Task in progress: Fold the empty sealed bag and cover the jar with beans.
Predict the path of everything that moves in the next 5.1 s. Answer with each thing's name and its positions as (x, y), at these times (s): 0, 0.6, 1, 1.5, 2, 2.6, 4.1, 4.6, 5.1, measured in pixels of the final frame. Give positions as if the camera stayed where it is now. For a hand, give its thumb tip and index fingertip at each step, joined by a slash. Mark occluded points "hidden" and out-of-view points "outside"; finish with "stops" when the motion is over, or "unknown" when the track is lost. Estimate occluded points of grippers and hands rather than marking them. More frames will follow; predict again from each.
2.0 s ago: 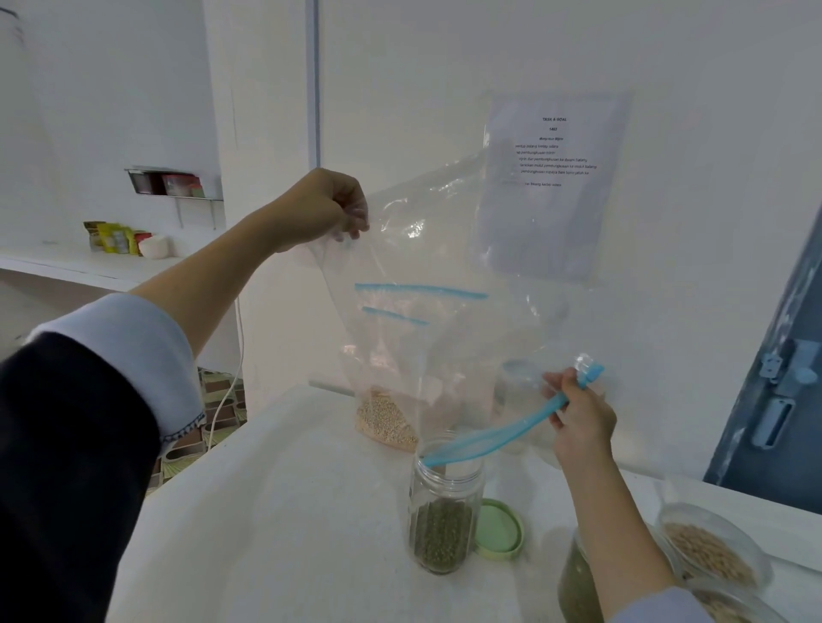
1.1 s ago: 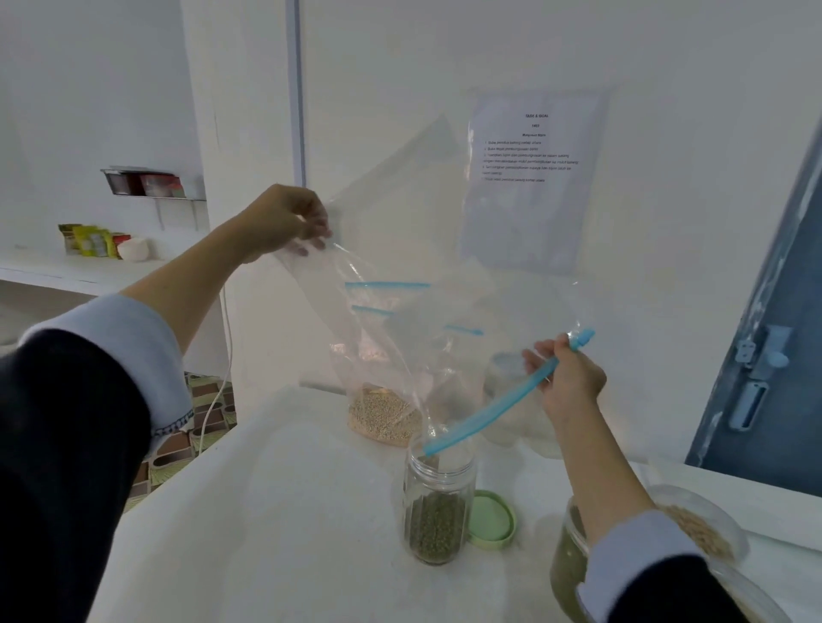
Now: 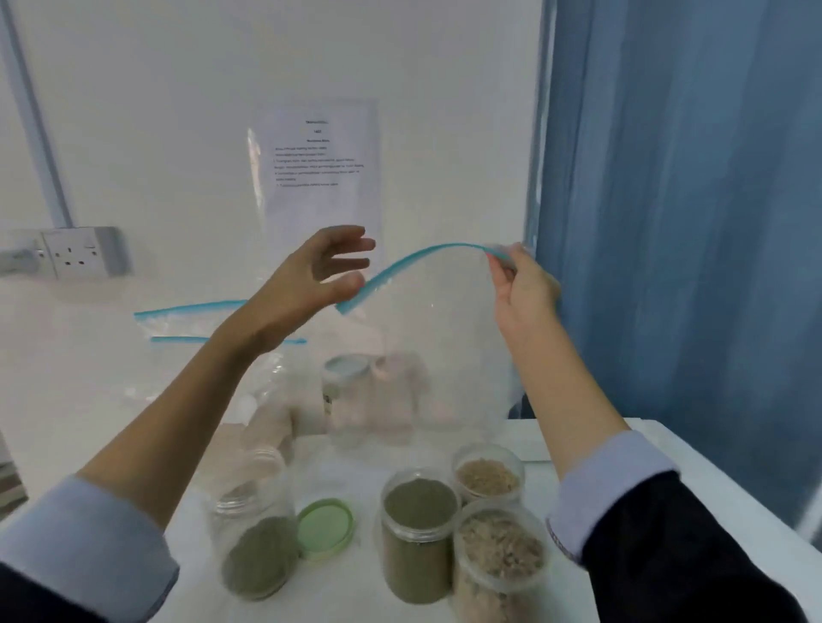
empty clear bag with blue zipper: (417, 353) (633, 345) (626, 493) (611, 554) (608, 551) (614, 550) (655, 567) (644, 567) (643, 560)
long white tray: (527, 439) (527, 439) (527, 439) (527, 439) (556, 434) (553, 447) (549, 437) stops
left hand: (379, 274)/(369, 236) (562, 284)/(566, 290) (563, 371)/(550, 364) (586, 497)/(554, 479) (580, 495)/(554, 468) (578, 487)/(555, 473) outside/(562, 603) outside (644, 610)/(606, 569)
right hand: (501, 247)/(502, 250) (690, 225)/(707, 224) (671, 325)/(670, 331) (634, 454)/(642, 448) (597, 433)/(591, 441) (599, 454)/(591, 464) outside/(764, 612) outside (639, 606)/(618, 564)

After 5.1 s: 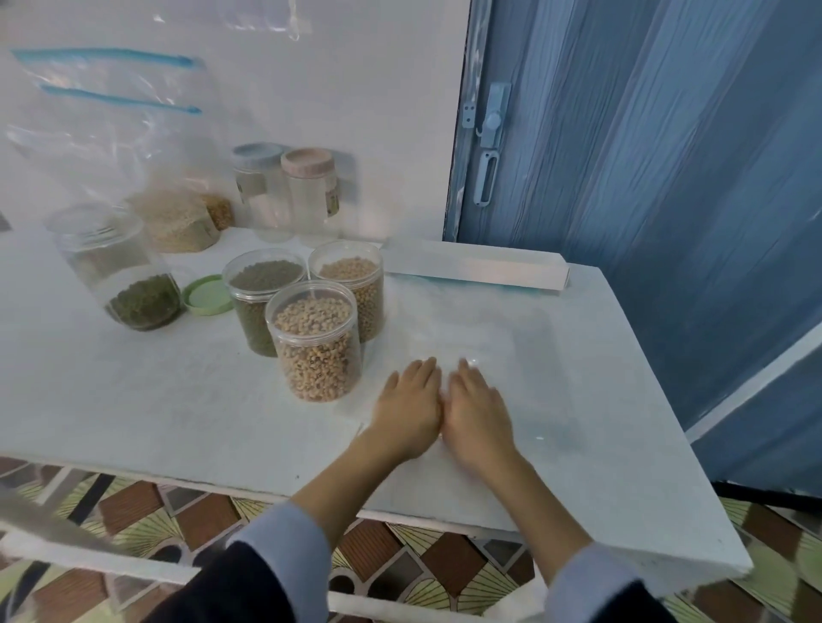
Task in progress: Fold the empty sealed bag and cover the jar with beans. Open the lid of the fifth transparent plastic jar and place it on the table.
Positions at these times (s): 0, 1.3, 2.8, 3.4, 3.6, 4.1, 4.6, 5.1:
empty clear bag with blue zipper: (469, 360) hidden hidden hidden hidden (495, 323) stops
clear jar partly filled with green beans: (122, 272) (122, 272) (97, 273) (86, 271) (92, 275) (223, 242) (281, 236) (267, 233)
green jar lid: (208, 295) (211, 296) (58, 213) (48, 213) (28, 207) (219, 188) (285, 200) (285, 200)
left hand: (443, 391)/(438, 363) (99, 201)/(114, 196) (87, 255)/(120, 210) (94, 273)/(116, 214) (109, 270)/(118, 215) (257, 243)/(249, 194) (282, 250)/(294, 198) (256, 216)/(262, 192)
right hand: (442, 389)/(451, 361) (177, 317)/(215, 276) (45, 226)/(116, 184) (56, 240)/(59, 203) (23, 231)/(56, 206) (212, 202)/(227, 186) (285, 166)/(286, 173) (279, 173)/(309, 161)

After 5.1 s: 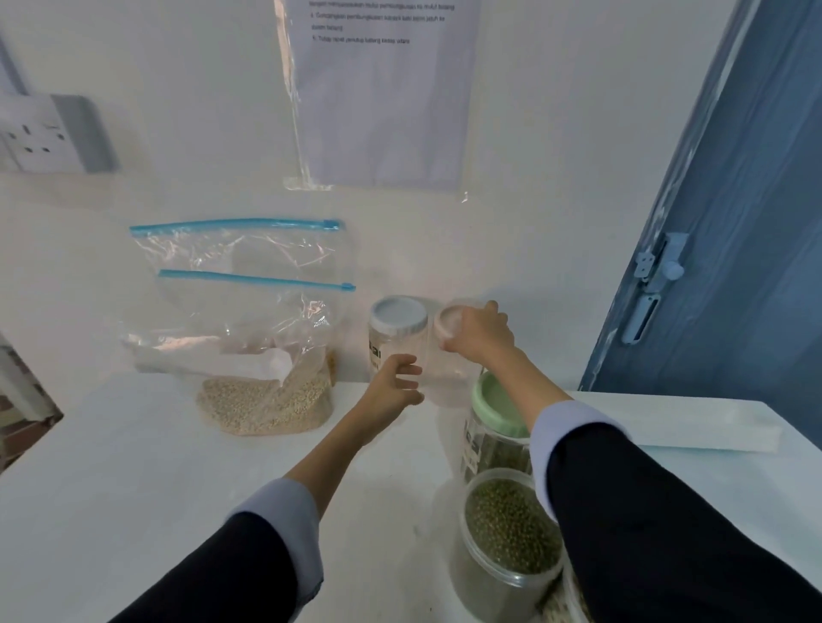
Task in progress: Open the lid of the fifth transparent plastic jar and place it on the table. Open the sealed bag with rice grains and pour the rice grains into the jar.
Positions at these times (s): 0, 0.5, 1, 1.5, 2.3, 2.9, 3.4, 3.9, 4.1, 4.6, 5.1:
clear plastic jar with small label: (456, 369) (397, 426) (255, 530) (232, 552) (240, 543) (266, 562) (271, 517) stops
pink jar lid: (459, 324) (388, 379) (224, 462) (179, 502) (187, 440) (362, 538) (368, 520) stops
blue-zipper bag of rice grains: (257, 362) (257, 362) (257, 362) (257, 362) (257, 362) (257, 362) (257, 362) (235, 360) (228, 359) (228, 359) (239, 347)
left hand: (421, 397)/(415, 361) (421, 428)/(375, 368) (285, 507)/(228, 447) (243, 558)/(223, 447) (240, 585)/(227, 467) (232, 622)/(243, 458) (115, 339)/(125, 333) (259, 245)/(266, 237) (288, 250)/(289, 249) (271, 247)/(264, 249) (109, 237)/(107, 240)
right hand: (439, 340)/(462, 319) (372, 406)/(404, 373) (179, 481)/(253, 400) (193, 521)/(268, 424) (196, 409)/(207, 377) (366, 504)/(394, 489) (369, 303)/(362, 312) (307, 257)/(313, 247) (291, 256)/(291, 249) (308, 244)/(298, 240) (339, 243)/(327, 235)

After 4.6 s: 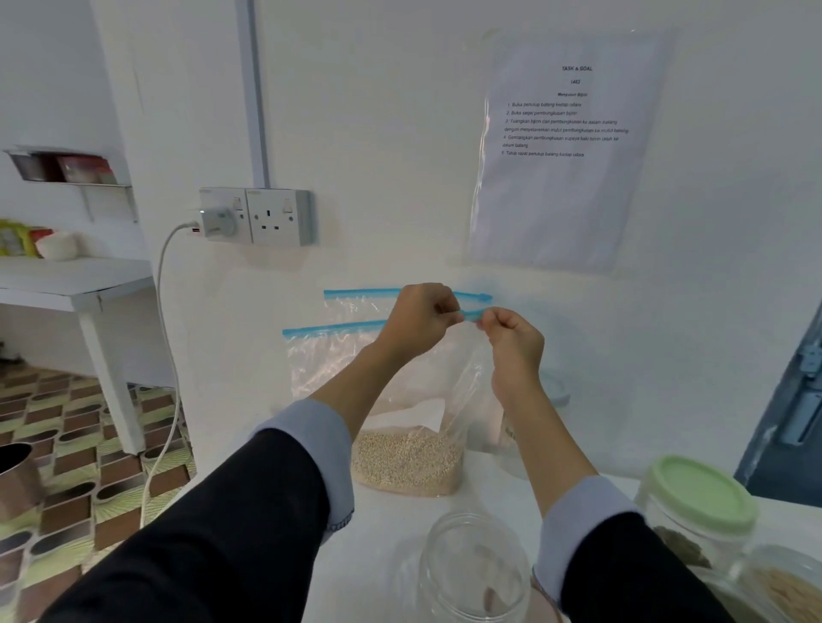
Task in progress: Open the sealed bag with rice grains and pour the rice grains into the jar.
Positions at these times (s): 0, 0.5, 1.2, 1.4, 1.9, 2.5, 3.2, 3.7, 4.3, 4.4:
blue-zipper bag of rice grains: (406, 411) (403, 402) (380, 425) (348, 447) (310, 476) (315, 474) (325, 468) (320, 460) (312, 395) (320, 384)
left hand: (459, 314)/(451, 316) (322, 297)/(319, 299) (360, 293)/(355, 314) (355, 285)/(343, 297) (338, 305)/(338, 335) (216, 341)/(208, 336) (321, 309)/(335, 309) (318, 299)/(317, 301) (286, 352)/(290, 362) (281, 381)/(280, 405)
right hand: (488, 314)/(484, 309) (507, 315)/(498, 307) (365, 308)/(360, 320) (357, 293)/(348, 303) (316, 322)/(313, 344) (404, 335)/(413, 353) (393, 320)/(364, 326) (312, 310)/(334, 302) (313, 228)/(314, 233) (321, 218)/(322, 221)

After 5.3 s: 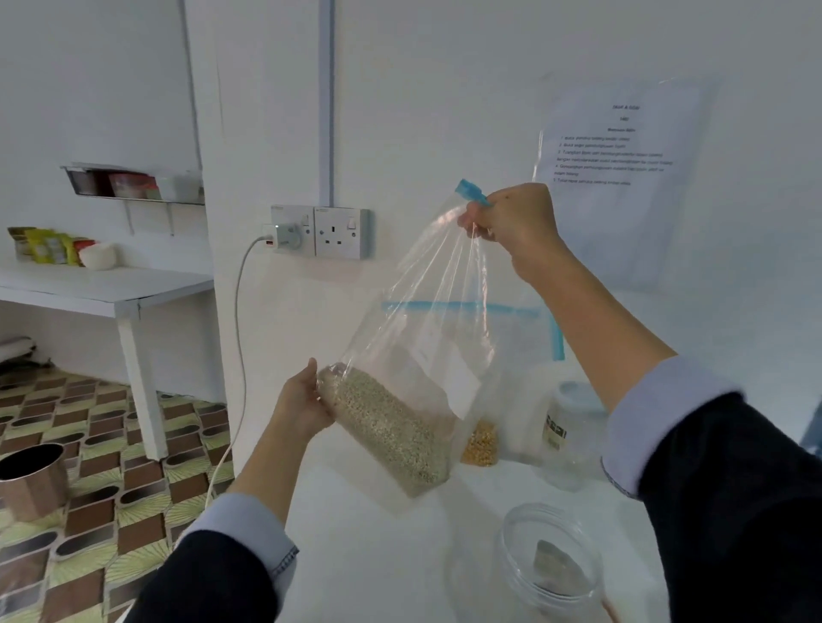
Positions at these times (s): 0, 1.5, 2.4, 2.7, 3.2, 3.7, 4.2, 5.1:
blue-zipper bag of rice grains: (424, 366) (469, 356) (477, 352) (481, 363) (434, 360) (399, 369) (398, 386) (412, 391)
left hand: (321, 361)/(341, 369) (317, 309)/(335, 309) (299, 253)/(303, 249) (285, 259)/(293, 253) (245, 242)/(244, 228) (199, 215)/(217, 216) (215, 173)/(233, 192) (255, 168)/(273, 187)
right hand: (469, 210)/(467, 219) (559, 215)/(557, 219) (616, 206)/(644, 184) (635, 209)/(677, 188) (622, 219)/(666, 210) (600, 248)/(598, 255) (624, 284)/(614, 287) (644, 310)/(629, 312)

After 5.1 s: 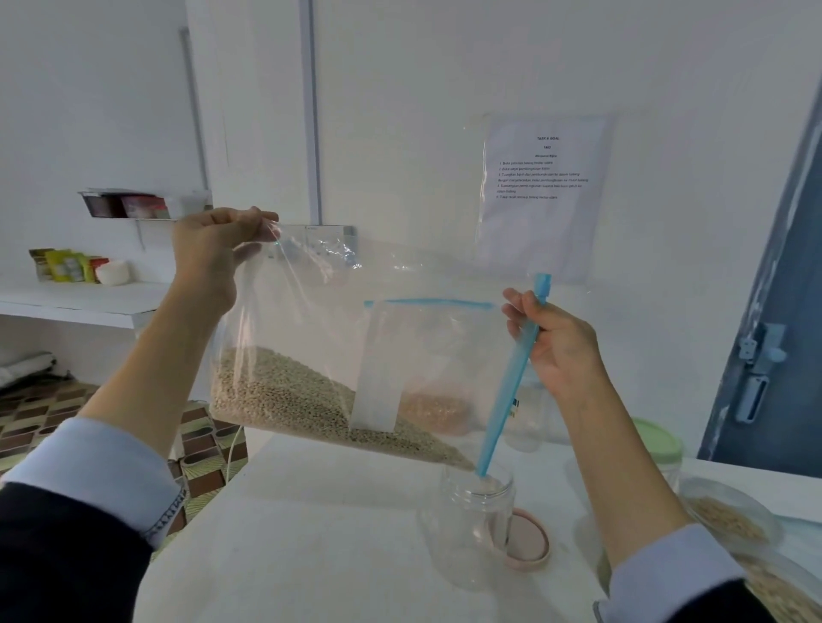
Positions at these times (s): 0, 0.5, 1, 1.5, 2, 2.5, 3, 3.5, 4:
left hand: (260, 214)/(272, 229) (267, 200)/(276, 217) (274, 199)/(284, 219) (238, 204)/(248, 219) (239, 210)/(246, 224) (241, 214)/(251, 228) (250, 198)/(253, 221) (259, 213)/(275, 224) (264, 206)/(270, 226)
right hand: (522, 295)/(514, 297) (525, 302)/(520, 306) (525, 304)/(519, 306) (504, 284)/(497, 291) (494, 284)/(488, 292) (498, 284)/(492, 290) (496, 289)/(490, 296) stops

